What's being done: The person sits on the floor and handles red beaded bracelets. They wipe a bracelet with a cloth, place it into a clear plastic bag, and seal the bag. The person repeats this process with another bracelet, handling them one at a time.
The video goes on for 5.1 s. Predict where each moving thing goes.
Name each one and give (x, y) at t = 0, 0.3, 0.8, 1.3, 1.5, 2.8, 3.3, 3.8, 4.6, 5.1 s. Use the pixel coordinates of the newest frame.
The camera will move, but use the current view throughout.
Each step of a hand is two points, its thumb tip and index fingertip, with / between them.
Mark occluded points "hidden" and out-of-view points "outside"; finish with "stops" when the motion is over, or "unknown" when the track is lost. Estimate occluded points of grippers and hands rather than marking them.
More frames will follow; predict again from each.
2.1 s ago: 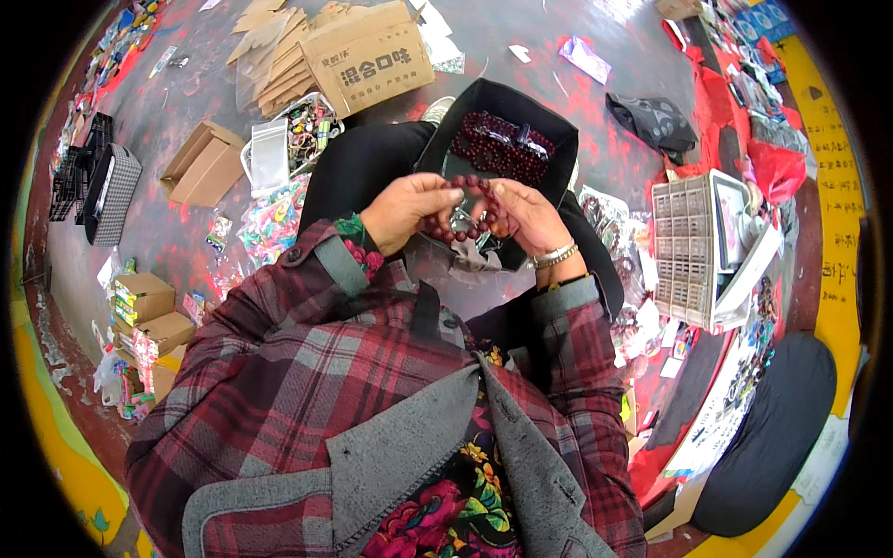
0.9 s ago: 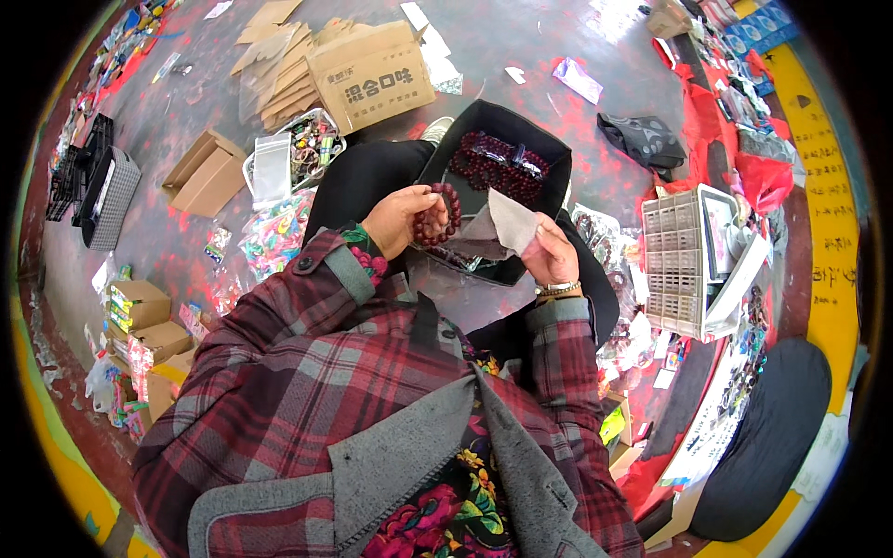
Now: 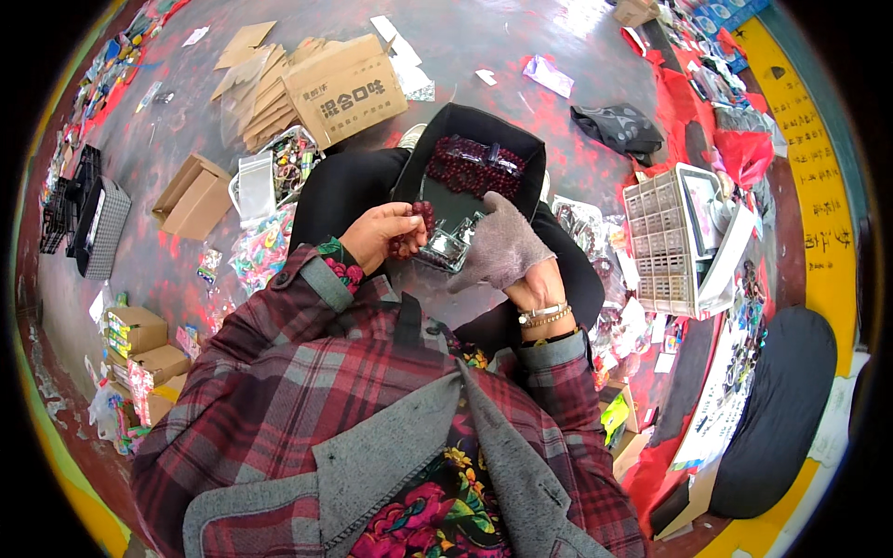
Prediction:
red beaded bracelet: (414, 230) (431, 251) (433, 272) (439, 268) (440, 275) (445, 275) (447, 276) (447, 274) (444, 280) (446, 269)
grey wiping cloth: (500, 246) (492, 230) (478, 250) (483, 247) stops
left hand: (416, 217)/(421, 228) (428, 231)/(434, 254) (442, 227)/(453, 259) (438, 219)/(447, 252) (447, 231)/(455, 269) (448, 239)/(458, 266) (447, 240)/(457, 266) (447, 239)/(457, 265) (447, 240)/(460, 261) (441, 235)/(456, 244)
right hand: (497, 243)/(492, 222) (481, 233)/(478, 207) (453, 248)/(447, 233) (452, 235)/(452, 225) (456, 239)/(461, 215) (475, 221)/(461, 220) (487, 220)/(470, 217) (483, 218)/(463, 228) (467, 208)/(478, 220) (464, 224)/(462, 220)

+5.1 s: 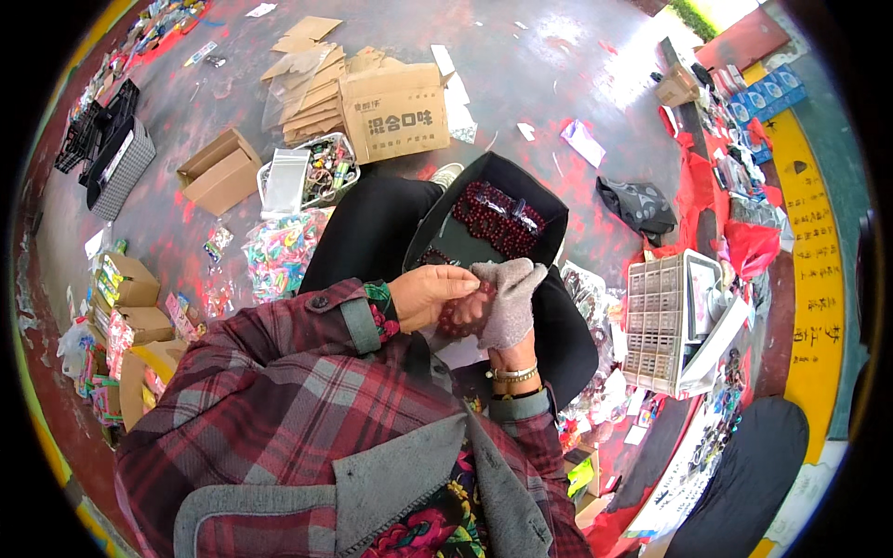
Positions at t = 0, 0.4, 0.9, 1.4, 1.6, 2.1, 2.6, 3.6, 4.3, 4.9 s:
red beaded bracelet: (466, 311) (461, 320) (461, 315) (467, 318) (457, 325) (458, 321) (456, 317) (458, 313) (450, 331) (455, 324)
left hand: (470, 279)/(481, 290) (479, 290)/(479, 315) (473, 290)/(481, 310) (469, 287)/(482, 302) (472, 294)/(474, 317) (471, 285)/(472, 311) (468, 279)/(473, 309) (467, 285)/(472, 306) (471, 299)/(470, 325) (468, 292)/(470, 318)
right hand: (491, 273)/(490, 269) (501, 283)/(496, 272) (497, 288)/(497, 274) (511, 286)/(494, 278) (493, 288)/(488, 281) (500, 291)/(487, 286) (496, 292)/(484, 287) (499, 288)/(485, 286) (491, 290)/(479, 288) (484, 286)/(476, 287)

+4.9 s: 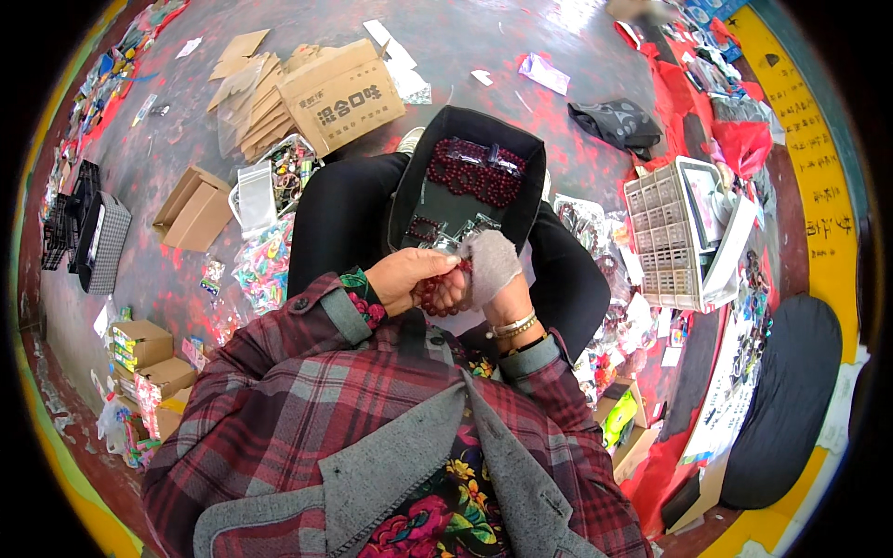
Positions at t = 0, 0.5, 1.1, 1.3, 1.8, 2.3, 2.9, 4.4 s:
right hand: (464, 245)/(457, 247) (478, 248)/(464, 259) (478, 244)/(466, 249) (481, 241)/(468, 237) (495, 238)/(478, 233) (492, 239)/(474, 239) (489, 242)/(472, 243) (491, 247)/(479, 242)

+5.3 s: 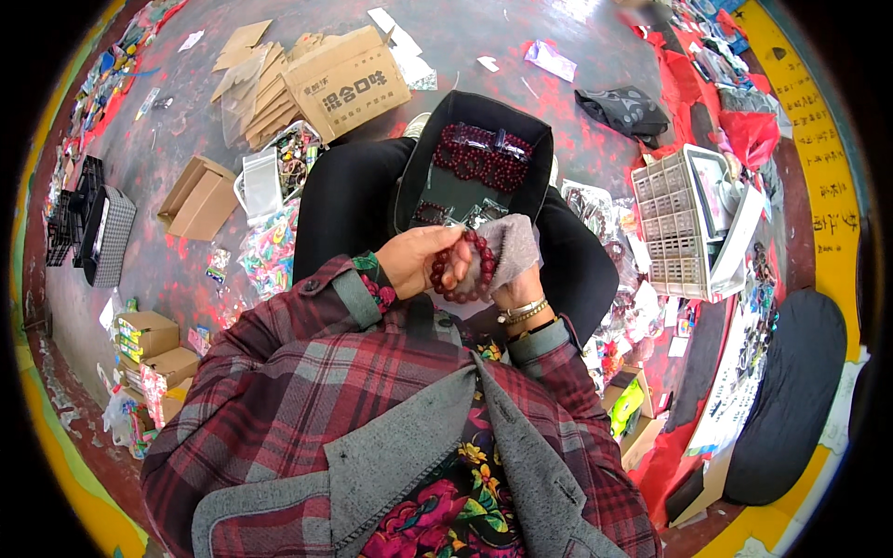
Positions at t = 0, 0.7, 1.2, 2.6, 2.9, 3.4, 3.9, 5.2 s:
red beaded bracelet: (462, 266) (461, 264) (455, 277) (451, 263) (450, 276) (450, 270) (454, 249) (456, 229)
grey wiping cloth: (511, 250) (506, 247) (498, 246) (494, 247) (492, 248) (489, 245) (491, 242) (486, 248)
left hand: (452, 224)/(464, 256) (449, 226)/(458, 253) (462, 241)/(465, 270) (452, 223)/(465, 242) (461, 236)/(465, 256) (459, 232)/(462, 253) (446, 214)/(458, 233) (430, 198)/(450, 211)
right hand: (518, 221)/(492, 221) (519, 213)/(484, 214) (492, 232)/(479, 230) (482, 230)/(468, 230) (486, 230)/(475, 232) (480, 236)/(467, 244) (490, 223)/(466, 226) (489, 226)/(473, 221)

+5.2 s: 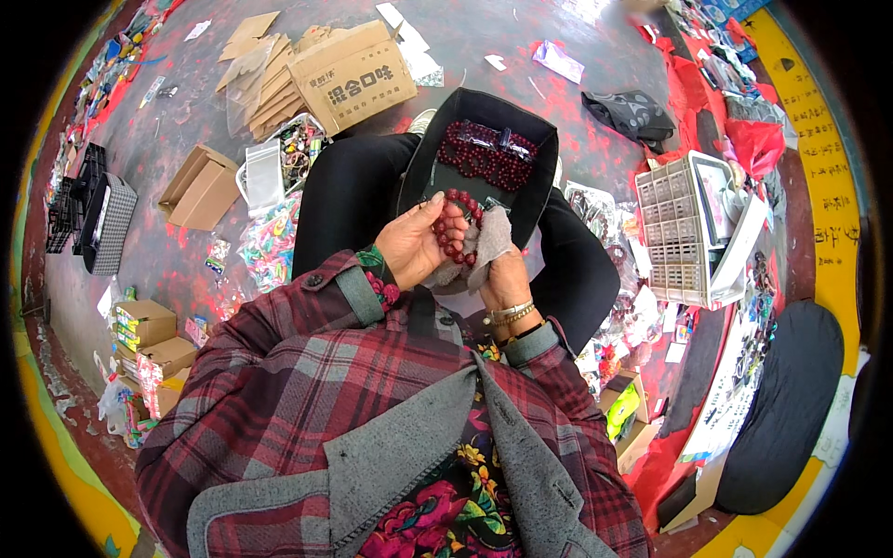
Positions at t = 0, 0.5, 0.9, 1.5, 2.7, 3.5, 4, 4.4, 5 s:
red beaded bracelet: (459, 227) (451, 210) (465, 214) (454, 207) (452, 255) (475, 235) (461, 239) (444, 257) (440, 269)
grey wiping cloth: (488, 247) (482, 249) (479, 242) (475, 253) (484, 240) (510, 236) (511, 218) (486, 233) (477, 238)
left hand: (434, 195)/(454, 209) (418, 184)/(440, 190) (452, 210)/(469, 215) (432, 189)/(455, 208) (458, 244)/(470, 207) (450, 220)/(460, 212) (454, 228)/(462, 231) (454, 213)/(462, 231) (455, 226)/(465, 250)
right hand: (492, 225)/(476, 220) (509, 217)/(476, 212) (473, 223)/(463, 209) (494, 223)/(472, 220) (476, 237)/(466, 221) (532, 215)/(507, 203) (509, 222)/(500, 201) (481, 236)/(469, 225) (478, 248)/(464, 243)

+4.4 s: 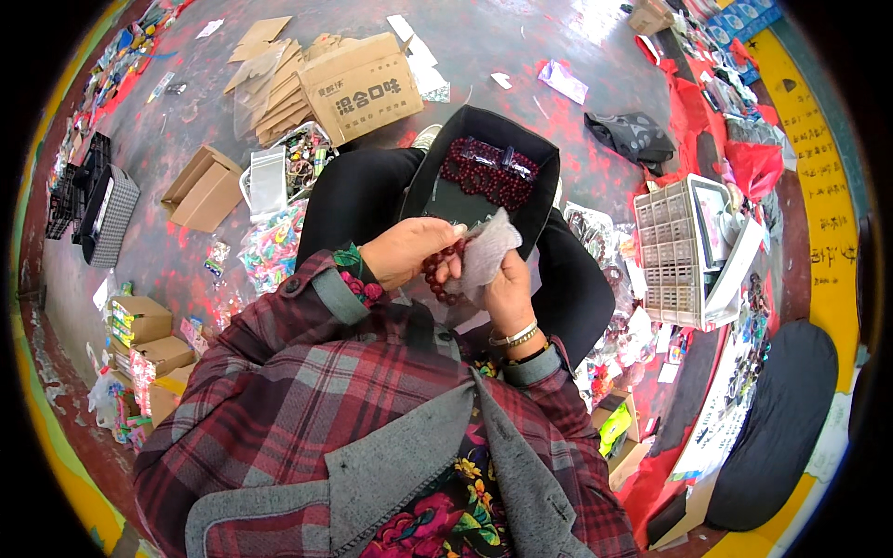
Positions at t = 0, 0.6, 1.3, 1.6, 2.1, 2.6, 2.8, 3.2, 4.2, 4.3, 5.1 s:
red beaded bracelet: (445, 273) (441, 285) (447, 271) (442, 285) (459, 258) (442, 282) (449, 270) (452, 263) (441, 266) (450, 273) (467, 240)
grey wiping cloth: (487, 251) (478, 256) (502, 254) (482, 263) (510, 259) (481, 269) (493, 264) (491, 260) (487, 264) (485, 265) (458, 284)
left hand: (457, 231)/(464, 249) (457, 243)/(466, 267) (453, 232)/(464, 241) (457, 234)/(464, 248) (447, 237)/(462, 219) (451, 241)/(460, 232) (444, 238)/(451, 221) (455, 242)/(463, 242) (455, 232)/(465, 237) (467, 259)/(469, 258) (466, 249)/(476, 250)
right hand: (482, 255)/(470, 243) (479, 266)/(466, 260) (510, 243)/(493, 230) (473, 268)/(466, 251) (518, 244)/(505, 230) (474, 268)/(466, 254) (487, 262)/(479, 246) (487, 258)/(481, 237) (485, 253)/(463, 229) (466, 256)/(453, 230) (457, 271)/(447, 253)

